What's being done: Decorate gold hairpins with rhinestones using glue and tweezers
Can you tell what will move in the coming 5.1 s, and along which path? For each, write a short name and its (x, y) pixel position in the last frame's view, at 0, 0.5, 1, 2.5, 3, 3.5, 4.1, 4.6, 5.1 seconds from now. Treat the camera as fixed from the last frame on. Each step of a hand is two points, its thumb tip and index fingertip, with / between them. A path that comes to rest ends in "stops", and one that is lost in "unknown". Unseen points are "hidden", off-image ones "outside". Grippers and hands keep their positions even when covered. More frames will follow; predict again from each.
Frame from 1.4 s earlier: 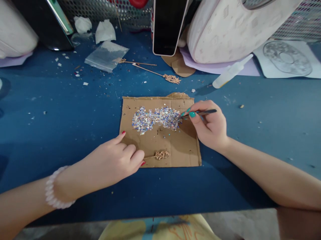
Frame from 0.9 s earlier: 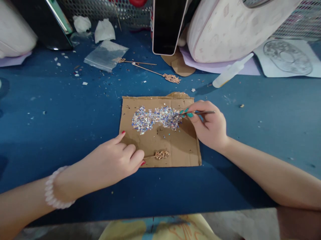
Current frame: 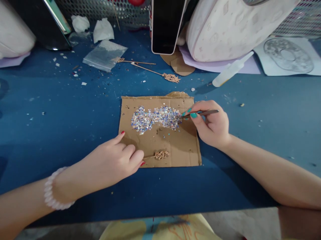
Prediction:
metal tweezers: (199, 114) (201, 110) (201, 111) (194, 113) (188, 104) (185, 107) stops
left hand: (139, 158)/(129, 163) (140, 156)/(130, 162) (140, 157)/(129, 163) (140, 153)/(131, 152) (137, 131)/(134, 106) (140, 134)/(138, 110) (140, 135)/(139, 111) unknown
right hand: (193, 113)/(189, 113) (195, 109)/(191, 109) (195, 110)/(191, 111) (184, 113)/(179, 110) (180, 106)/(175, 107) (178, 110)/(174, 111) stops

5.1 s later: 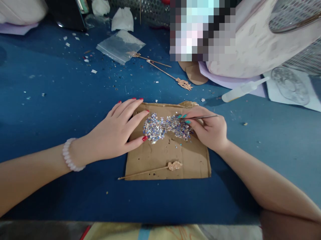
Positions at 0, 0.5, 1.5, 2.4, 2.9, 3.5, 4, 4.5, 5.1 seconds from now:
metal tweezers: (198, 117) (198, 117) (207, 116) (200, 127) (196, 118) (196, 119) (196, 119) (203, 129) (197, 138)
right hand: (187, 117)/(183, 119) (188, 117)/(182, 118) (193, 119)/(190, 119) (188, 130)/(186, 131) (187, 118)/(182, 120) (187, 119)/(182, 121) (187, 118)/(181, 121) (191, 133)/(188, 135) (187, 142)/(187, 144)

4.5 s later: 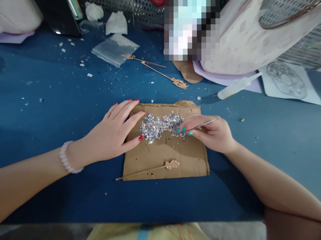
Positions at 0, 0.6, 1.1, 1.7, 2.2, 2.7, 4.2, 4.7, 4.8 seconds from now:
metal tweezers: (198, 127) (193, 136) (191, 135) (191, 129) (191, 124) (191, 121) stops
right hand: (187, 131)/(184, 133) (184, 141)/(183, 142) (183, 138)/(182, 140) (180, 131)/(177, 132) (182, 126)/(177, 127) (181, 120)/(177, 124) (178, 122)/(172, 125) (178, 122)/(174, 125) (180, 122)/(175, 125)

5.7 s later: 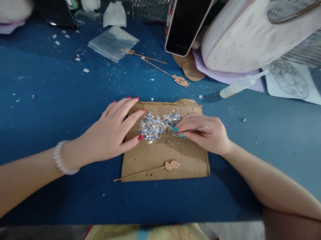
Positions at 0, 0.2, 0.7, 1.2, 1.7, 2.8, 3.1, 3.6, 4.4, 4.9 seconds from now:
metal tweezers: (191, 131) (192, 130) (195, 130) (194, 137) (195, 137) (198, 119) (198, 120) (198, 120) (197, 122) (198, 123)
right hand: (178, 132)/(177, 136) (179, 132)/(177, 137) (182, 135)/(181, 137) (184, 144)/(184, 145) (184, 143)/(184, 145) (185, 124)/(183, 123) (186, 124)/(182, 122) (186, 123)/(182, 123) (185, 125)/(181, 126) (185, 126)/(181, 127)

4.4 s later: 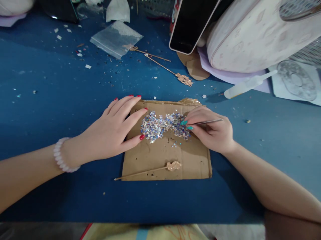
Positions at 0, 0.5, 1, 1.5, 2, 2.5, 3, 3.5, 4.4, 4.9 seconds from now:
metal tweezers: (201, 123) (201, 123) (201, 124) (201, 124) (205, 124) (198, 138) (197, 138) (196, 138) (190, 132) (190, 131)
right hand: (188, 125)/(184, 126) (187, 126)/(184, 127) (188, 126)/(184, 128) (187, 126)/(184, 129) (189, 129)/(187, 131) (185, 143)/(184, 146) (183, 141)/(184, 146) (182, 140)/(181, 140) (184, 131)/(175, 129) (184, 130)/(175, 128)

